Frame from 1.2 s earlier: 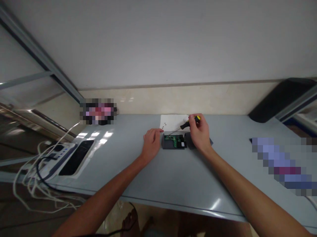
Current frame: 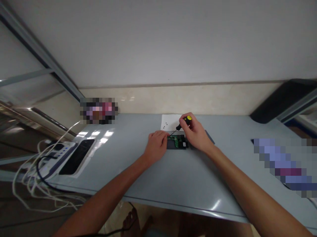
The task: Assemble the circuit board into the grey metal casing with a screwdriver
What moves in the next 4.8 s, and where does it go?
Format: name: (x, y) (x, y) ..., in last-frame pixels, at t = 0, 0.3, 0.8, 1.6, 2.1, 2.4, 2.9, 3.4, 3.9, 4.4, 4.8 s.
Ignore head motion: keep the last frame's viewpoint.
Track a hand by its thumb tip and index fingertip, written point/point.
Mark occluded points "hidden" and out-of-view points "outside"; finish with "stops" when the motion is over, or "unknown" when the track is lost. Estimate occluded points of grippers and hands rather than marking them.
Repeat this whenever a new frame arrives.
black and yellow screwdriver: (180, 126) (173, 125) (173, 124) (174, 125) (177, 123) (178, 125) (178, 125) (177, 126) (175, 125) (174, 125) (178, 125)
right hand: (179, 119)/(180, 121) (169, 120)/(170, 122) (173, 111)/(171, 115) (176, 112)/(175, 116) (183, 107)/(175, 111) (176, 113)/(182, 117) (176, 114)/(181, 117) (172, 115)/(180, 118) (176, 114)/(175, 119) (178, 112)/(174, 118) (185, 108)/(179, 116)

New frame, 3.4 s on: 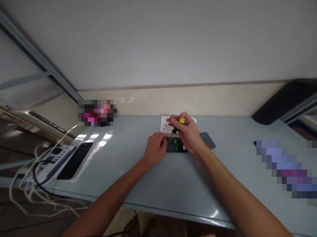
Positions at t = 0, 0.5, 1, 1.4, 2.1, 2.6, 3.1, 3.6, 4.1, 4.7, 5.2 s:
black and yellow screwdriver: (176, 130) (174, 129) (173, 129) (177, 129) (178, 127) (201, 130) (208, 137) (207, 145) (192, 148) (196, 150) (193, 152)
grey casing base with circuit board: (175, 145) (175, 145) (175, 145) (175, 145) (175, 145) (176, 146) (177, 147) (177, 151) (172, 149) (173, 151) (175, 152)
grey metal casing cover: (206, 140) (206, 140) (206, 140) (206, 140) (206, 140) (206, 140) (202, 142) (190, 150) (183, 150) (183, 151) (180, 151)
left hand: (165, 139)/(169, 139) (165, 139)/(170, 138) (165, 139)/(170, 138) (165, 139)/(169, 140) (164, 140)/(169, 140) (165, 140)/(171, 139) (174, 154)/(176, 137) (177, 161)/(179, 140) (176, 164)/(175, 135) (176, 167)/(177, 138) (177, 165)/(176, 141)
right hand: (170, 119)/(179, 121) (174, 118)/(174, 122) (177, 115)/(173, 121) (185, 111)/(178, 119) (178, 116)/(178, 114) (194, 132)/(187, 130) (213, 151)/(199, 137) (198, 157)/(189, 144) (188, 160)/(178, 145) (187, 161)/(180, 148) (184, 161)/(178, 148)

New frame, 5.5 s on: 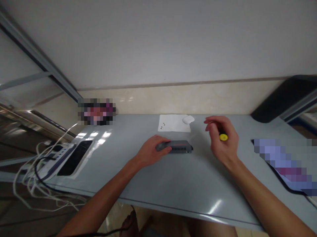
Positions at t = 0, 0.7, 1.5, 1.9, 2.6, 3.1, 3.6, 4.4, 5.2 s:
black and yellow screwdriver: (221, 132) (184, 126) (180, 128) (183, 126) (188, 130) stops
grey casing base with circuit board: (177, 147) (176, 139) stops
grey metal casing cover: (178, 145) (176, 135) stops
left hand: (170, 148)/(171, 142) (161, 132)/(167, 137) (161, 132)/(166, 132) (159, 131)/(164, 131) (167, 143)/(166, 134) (166, 140)/(166, 138) stops
right hand: (208, 125)/(204, 121) (187, 129)/(184, 125) (185, 129)/(180, 127) (190, 124)/(184, 125) (199, 119)/(190, 126) stops

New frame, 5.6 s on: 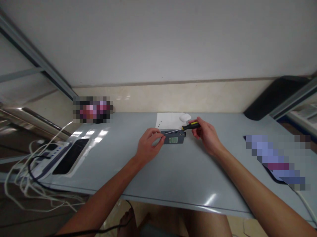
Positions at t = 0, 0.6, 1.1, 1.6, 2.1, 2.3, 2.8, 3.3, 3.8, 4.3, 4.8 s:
black and yellow screwdriver: (186, 128) (183, 121) (176, 125) (185, 118) (200, 125) (200, 126) (199, 126) (199, 126) (203, 123) stops
grey metal casing cover: (173, 132) (173, 132) (173, 132) (171, 132) (175, 132) (177, 132) (179, 131) (179, 132) (179, 132) (171, 131) (172, 131)
left hand: (164, 137)/(164, 137) (162, 138)/(164, 137) (162, 137)/(165, 136) (160, 135)/(163, 135) (172, 134)/(174, 129) (176, 135)/(177, 131) (179, 135)/(179, 134) (179, 136)/(180, 135) (176, 138)/(181, 135) (165, 136)/(166, 129) (165, 133)/(164, 135)
right hand: (197, 117)/(188, 123) (193, 117)/(187, 120) (180, 127)/(177, 123) (197, 115)/(190, 117) (207, 115)/(205, 120) (208, 117)/(205, 121) (207, 118)/(204, 121) (208, 117)/(204, 121) (212, 116)/(208, 119) stops

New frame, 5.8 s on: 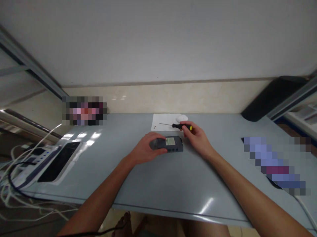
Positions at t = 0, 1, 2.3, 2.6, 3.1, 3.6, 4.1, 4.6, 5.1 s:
black and yellow screwdriver: (177, 126) (172, 129) (180, 129) (181, 129) (173, 128) (171, 130) (176, 125) (204, 122) (200, 124)
grey casing base with circuit board: (168, 144) (168, 138) (169, 138) (169, 138) (169, 138) (168, 138) (168, 138) (175, 139) (176, 140)
grey metal casing cover: (170, 149) (169, 140) (169, 141) (170, 141) (169, 140) (169, 140) (170, 140) (176, 141) (177, 142)
left hand: (166, 150)/(165, 140) (163, 137)/(162, 132) (156, 137)/(158, 134) (157, 138)/(161, 137) (155, 138)/(158, 135) (166, 154)/(171, 154) (167, 154)/(174, 155) (175, 141)/(177, 134) (174, 141)/(177, 135)
right hand: (182, 127)/(180, 124) (176, 130)/(173, 126) (189, 126)/(187, 125) (191, 125)/(189, 124) (179, 129)/(178, 125) (177, 132)/(174, 127) (183, 124)/(180, 122) (216, 109)/(211, 117) (209, 114)/(206, 120)

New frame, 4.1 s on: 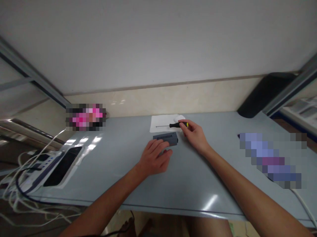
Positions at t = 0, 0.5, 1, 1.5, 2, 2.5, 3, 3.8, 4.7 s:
black and yellow screwdriver: (173, 125) (200, 120) (196, 123) (199, 123) (201, 123) (203, 123) (199, 135) (180, 144) (187, 133)
grey casing base with circuit board: (166, 138) (172, 138) (173, 139) (174, 139) (171, 139) (168, 139) (166, 145) stops
grey metal casing cover: (168, 140) (173, 140) (174, 141) (174, 141) (172, 142) (168, 141) (166, 142) (167, 142) (169, 142)
left hand: (165, 153)/(171, 154) (173, 141)/(174, 134) (171, 141)/(174, 134) (171, 140)/(177, 135) (165, 143)/(172, 130) (162, 140)/(162, 135) (156, 136)/(160, 136) (156, 137)/(160, 136) (167, 144)/(168, 141)
right hand: (179, 124)/(178, 122) (210, 108)/(206, 116) (203, 113)/(201, 118) (207, 113)/(204, 117) (211, 114)/(207, 118) (212, 115)/(208, 118) (207, 123)/(203, 129) (184, 134)/(183, 139) (194, 123)/(191, 127)

